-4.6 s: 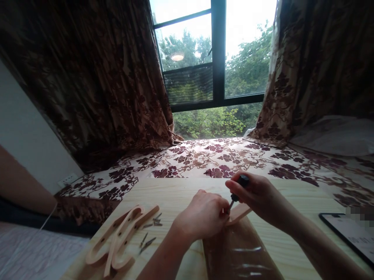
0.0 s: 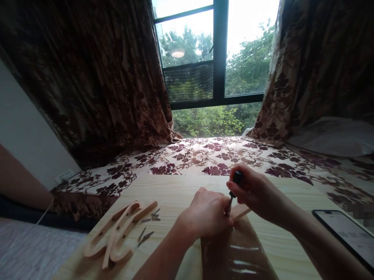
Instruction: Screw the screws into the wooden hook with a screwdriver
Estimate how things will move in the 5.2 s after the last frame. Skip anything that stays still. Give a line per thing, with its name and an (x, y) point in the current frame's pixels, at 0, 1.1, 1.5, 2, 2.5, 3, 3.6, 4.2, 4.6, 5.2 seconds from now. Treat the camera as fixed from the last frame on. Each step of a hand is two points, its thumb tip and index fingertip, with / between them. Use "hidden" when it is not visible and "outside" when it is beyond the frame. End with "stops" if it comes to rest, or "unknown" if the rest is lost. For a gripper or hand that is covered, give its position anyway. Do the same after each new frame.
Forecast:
right hand: (230, 184)/(234, 185) (230, 190)/(235, 188) (232, 189)/(231, 185) (229, 187)/(227, 181) (231, 187)/(227, 182) (230, 187)/(230, 187) (233, 189)/(229, 187) (232, 187)/(233, 186) (233, 188)/(232, 185) (231, 187)/(232, 183)

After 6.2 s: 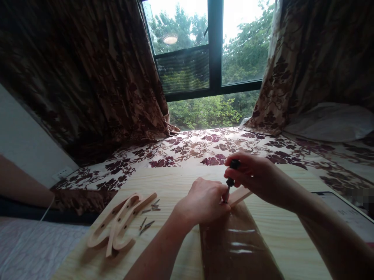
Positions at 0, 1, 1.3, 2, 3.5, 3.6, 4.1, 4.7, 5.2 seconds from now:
left hand: (225, 206)/(225, 205) (225, 206)/(224, 207) (225, 205)/(225, 206) (225, 206)/(225, 205) (224, 205)/(223, 208) (224, 206)/(222, 208) (212, 206)/(210, 181) (225, 211)/(223, 200) (218, 199)/(221, 206)
right hand: (227, 173)/(226, 170) (225, 175)/(227, 173) (225, 173)/(227, 169) (227, 172)/(227, 172) (223, 175)/(227, 175) (223, 175)/(227, 174) (222, 173)/(230, 177) (223, 173)/(228, 175) (222, 175)/(230, 179)

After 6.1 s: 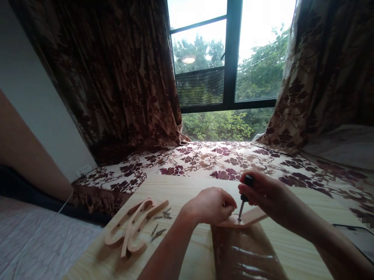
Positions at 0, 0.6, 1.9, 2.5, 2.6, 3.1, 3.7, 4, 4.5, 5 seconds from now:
left hand: (230, 213)/(238, 215) (242, 228)/(233, 228) (240, 223)/(242, 224) stops
right hand: (240, 189)/(245, 191) (241, 191)/(247, 195) (243, 192)/(241, 182) (243, 192)/(238, 180) (244, 191)/(238, 180) (244, 194)/(240, 187) (242, 191)/(242, 187) (243, 194)/(238, 186) (242, 195)/(239, 189) (243, 193)/(242, 190)

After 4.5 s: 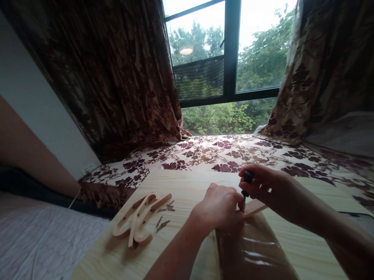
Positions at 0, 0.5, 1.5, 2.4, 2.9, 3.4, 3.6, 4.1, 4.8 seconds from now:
right hand: (242, 185)/(240, 180) (244, 183)/(243, 180) (244, 185)/(244, 182) (245, 184)/(246, 184) (240, 176)/(244, 177) (243, 181)/(247, 181) (242, 181)/(243, 174) (245, 184)/(235, 172) (244, 180)/(241, 175)

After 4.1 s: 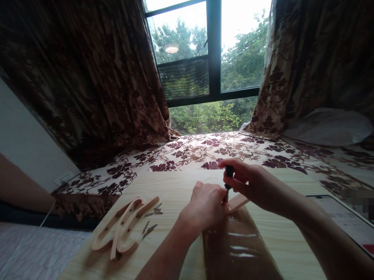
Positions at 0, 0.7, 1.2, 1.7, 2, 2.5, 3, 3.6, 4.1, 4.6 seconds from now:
black-handled screwdriver: (228, 185) (230, 184) (231, 184) (231, 185) (232, 187) (235, 190) stops
left hand: (225, 203)/(225, 208) (225, 203)/(227, 209) (227, 211)/(228, 213) (231, 211)/(228, 213) (227, 206)/(228, 211) (226, 204)/(228, 211) (227, 204)/(228, 210) (230, 211)/(228, 212) stops
right hand: (226, 181)/(218, 170) (226, 177)/(224, 172) (225, 177)/(231, 176) (225, 179)/(231, 179) (224, 181)/(234, 180) (245, 187)/(237, 193) (237, 182)/(234, 185) (229, 181)/(234, 182) (229, 186)/(235, 185) (231, 183)/(234, 184)

